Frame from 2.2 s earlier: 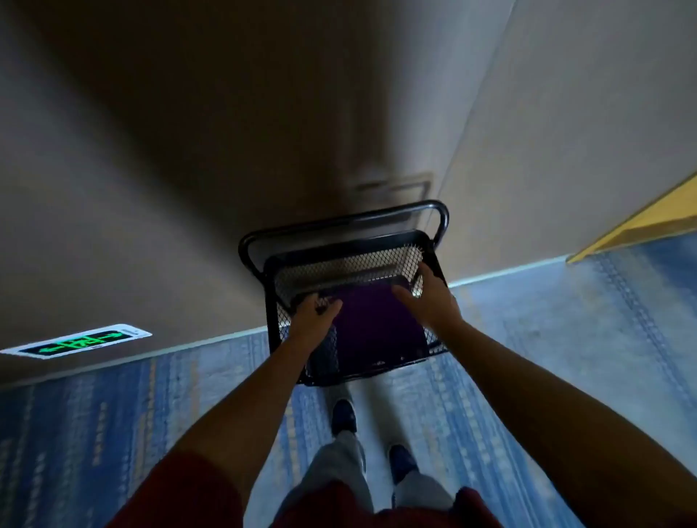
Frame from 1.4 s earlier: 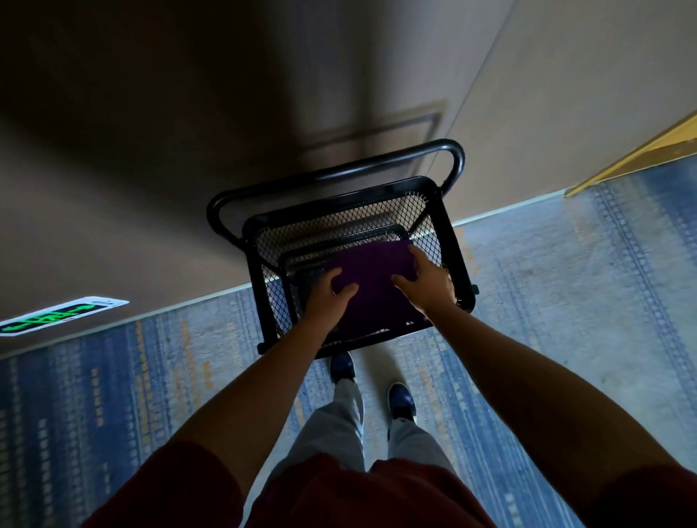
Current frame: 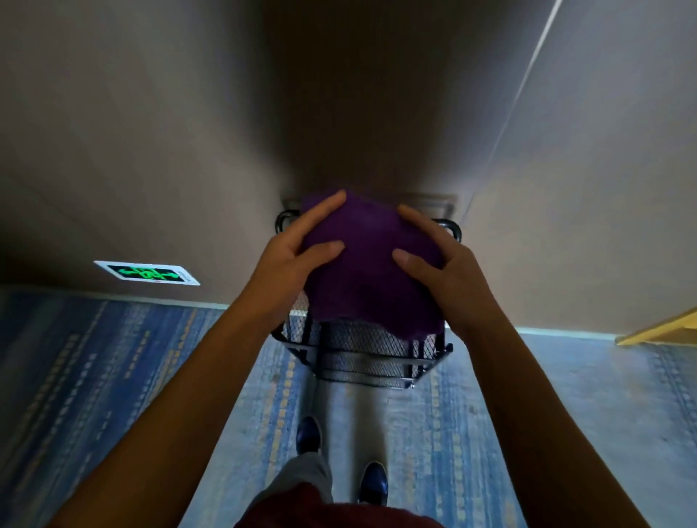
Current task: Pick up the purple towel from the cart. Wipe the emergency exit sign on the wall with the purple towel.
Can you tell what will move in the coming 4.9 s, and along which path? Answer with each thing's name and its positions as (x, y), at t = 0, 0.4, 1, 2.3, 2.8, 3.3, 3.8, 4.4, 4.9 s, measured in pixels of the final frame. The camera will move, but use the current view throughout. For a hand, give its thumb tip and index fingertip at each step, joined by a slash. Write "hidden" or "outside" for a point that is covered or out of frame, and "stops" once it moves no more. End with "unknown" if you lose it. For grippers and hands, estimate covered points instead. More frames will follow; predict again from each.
purple towel: (370, 265) (191, 321) outside outside outside outside (66, 280) (94, 286) (115, 287)
left hand: (341, 246)/(340, 197) (166, 308)/(131, 247) outside outside outside outside (59, 279)/(66, 280) (74, 283)/(79, 280) (101, 285)/(107, 285)
right hand: (394, 249)/(403, 205) (234, 291)/(237, 252) outside outside outside outside (56, 275)/(52, 272) (81, 280)/(80, 276) (91, 252)/(73, 244)

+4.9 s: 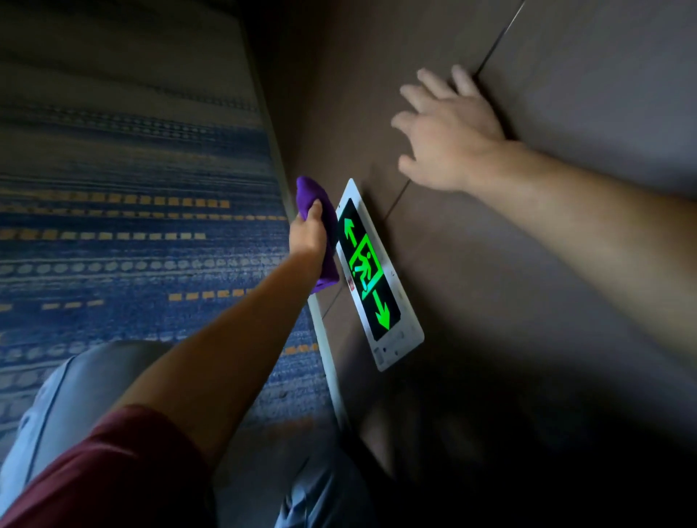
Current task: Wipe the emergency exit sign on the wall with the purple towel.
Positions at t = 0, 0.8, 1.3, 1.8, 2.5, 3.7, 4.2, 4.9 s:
purple towel: (319, 229) (323, 204) (338, 204) (339, 217) (350, 236) (357, 247) (335, 202) (344, 229)
left hand: (316, 204)/(317, 214) (326, 186)/(317, 187) (361, 185)/(342, 183) (362, 207)/(348, 199) (374, 223)/(362, 210) (389, 231)/(364, 217) (358, 180)/(346, 178) (366, 218)/(361, 202)
right hand: (398, 152)/(399, 113) (408, 171)/(406, 135) (398, 175)/(399, 143) (394, 174)/(399, 143) (389, 169)/(394, 141) (381, 159)/(390, 133) (366, 154)/(376, 130) (360, 151)/(371, 130)

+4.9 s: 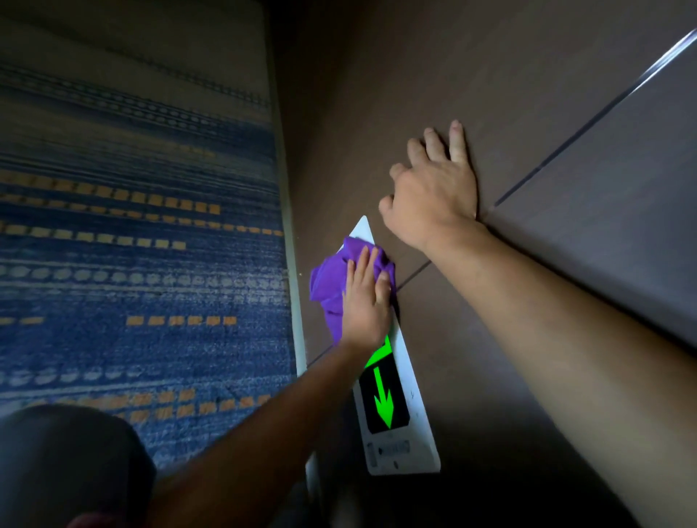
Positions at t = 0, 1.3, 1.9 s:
purple towel: (348, 283) (341, 239) (350, 284)
left hand: (379, 274)/(374, 251) (379, 226)/(376, 210) (392, 277)/(383, 248)
right hand: (384, 193)/(401, 167) (373, 180)/(386, 157) (373, 177)/(387, 154)

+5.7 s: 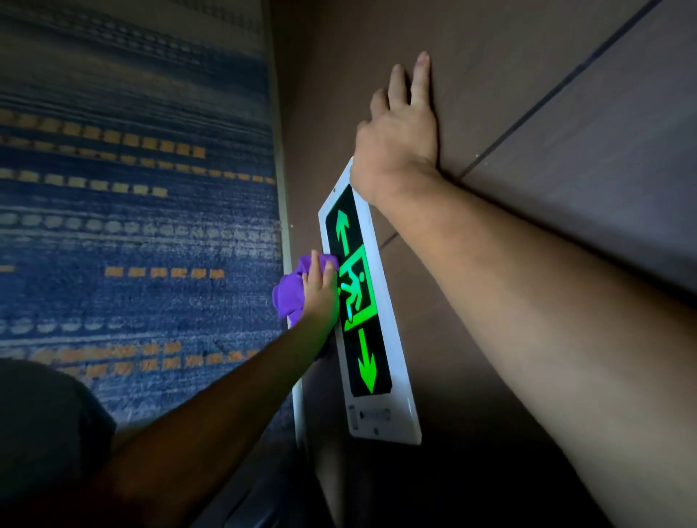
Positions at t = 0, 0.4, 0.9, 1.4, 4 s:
purple towel: (305, 290) (362, 312) (332, 172) (315, 311) (379, 395)
left hand: (331, 263)/(318, 253) (420, 333)/(398, 284) (382, 168)/(366, 147) (348, 305)/(338, 283) (436, 387)/(416, 337)
right hand: (358, 153)/(372, 120) (354, 144)/(372, 115) (371, 148)/(395, 113) (399, 144)/(407, 93) (391, 194)/(403, 159)

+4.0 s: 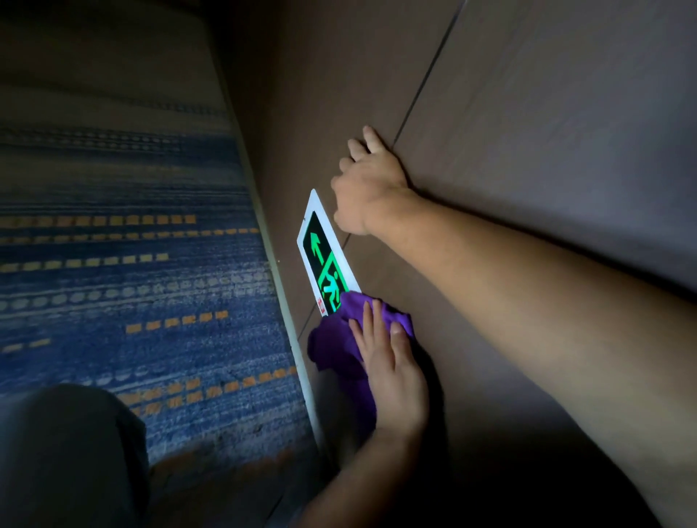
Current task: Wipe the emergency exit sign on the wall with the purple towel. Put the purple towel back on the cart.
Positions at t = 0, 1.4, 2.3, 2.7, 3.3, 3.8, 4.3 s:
purple towel: (356, 343) (229, 189) hidden hidden hidden hidden hidden
left hand: (393, 325)/(375, 298) (135, 95)/(226, 138) unknown
right hand: (336, 205)/(341, 181) (261, 183)/(250, 198) unknown

